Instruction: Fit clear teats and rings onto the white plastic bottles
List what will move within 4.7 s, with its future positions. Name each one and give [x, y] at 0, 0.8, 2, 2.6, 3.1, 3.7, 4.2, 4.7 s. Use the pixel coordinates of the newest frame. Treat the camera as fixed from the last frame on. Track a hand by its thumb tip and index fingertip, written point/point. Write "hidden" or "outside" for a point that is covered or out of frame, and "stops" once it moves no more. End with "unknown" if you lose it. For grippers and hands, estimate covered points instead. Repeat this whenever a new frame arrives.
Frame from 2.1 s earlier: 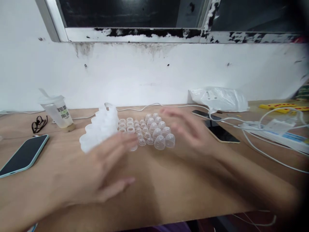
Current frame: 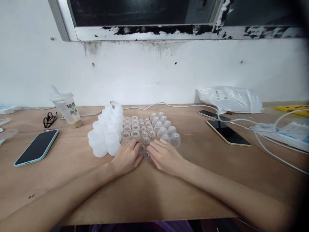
clear screw ring: [141, 150] [135, 137] [136, 138] [143, 142] [142, 145] [146, 147] [144, 152] [145, 154]
clear teat: [148, 155] [149, 146] [152, 143] [152, 137] [144, 143] [146, 147] [144, 150] [145, 151]
left hand: [143, 154]/[143, 147] [137, 143]/[136, 132] [135, 139]/[136, 134] [143, 148]/[140, 136] [143, 150]/[142, 140] [144, 154]/[149, 141] [141, 150]/[143, 149] [143, 152]/[143, 151]
right hand: [150, 152]/[149, 153] [149, 148]/[146, 146] [150, 146]/[148, 140] [155, 141]/[154, 136] [149, 149]/[143, 149] [146, 149]/[147, 140] [147, 150]/[143, 148] [146, 151]/[144, 152]

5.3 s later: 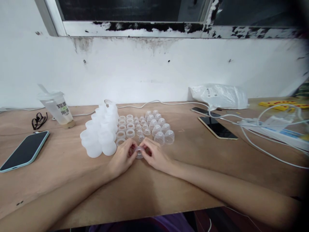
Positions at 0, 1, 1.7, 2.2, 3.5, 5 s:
right hand: [142, 149]/[141, 151] [141, 152]/[137, 148] [142, 151]/[137, 146] stops

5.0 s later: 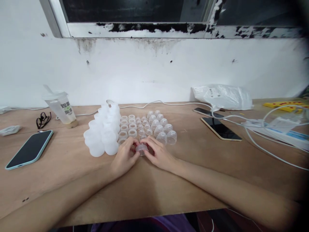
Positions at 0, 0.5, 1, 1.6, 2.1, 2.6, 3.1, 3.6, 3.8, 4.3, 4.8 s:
clear screw ring: [141, 149] [139, 152] [139, 149] [141, 144] [145, 142] [145, 143] [150, 135] [149, 141] [149, 144] stops
clear teat: [141, 151] [143, 149] [145, 147] [146, 144] [150, 142] [150, 143] [155, 137] [154, 139] stops
white plastic bottle: [111, 143] [111, 143] [111, 143] [119, 145] [135, 145] [135, 143] [133, 143] [134, 148] stops
left hand: [138, 150]/[139, 148] [138, 150]/[142, 148] [116, 139]/[113, 125] [123, 142]/[118, 127] [138, 145]/[135, 134] [139, 150]/[135, 133] [136, 148]/[129, 133] [138, 153]/[140, 137] [138, 155]/[141, 138] [135, 156]/[139, 138] [136, 156]/[139, 139]
right hand: [144, 150]/[139, 145] [142, 153]/[139, 135] [143, 149]/[141, 139] [145, 144]/[141, 135] [144, 147]/[142, 136] [143, 150]/[142, 136] [148, 141]/[149, 129] [150, 148]/[146, 137] [151, 147]/[145, 141] [147, 149]/[143, 138] [146, 149]/[144, 142]

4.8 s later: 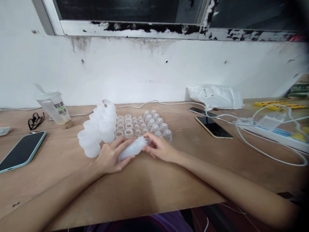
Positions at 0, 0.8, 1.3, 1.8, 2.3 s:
right hand: [142, 149]/[141, 142] [143, 148]/[142, 138] [141, 145]/[147, 146] [144, 154]/[142, 142] [144, 148]/[143, 137]

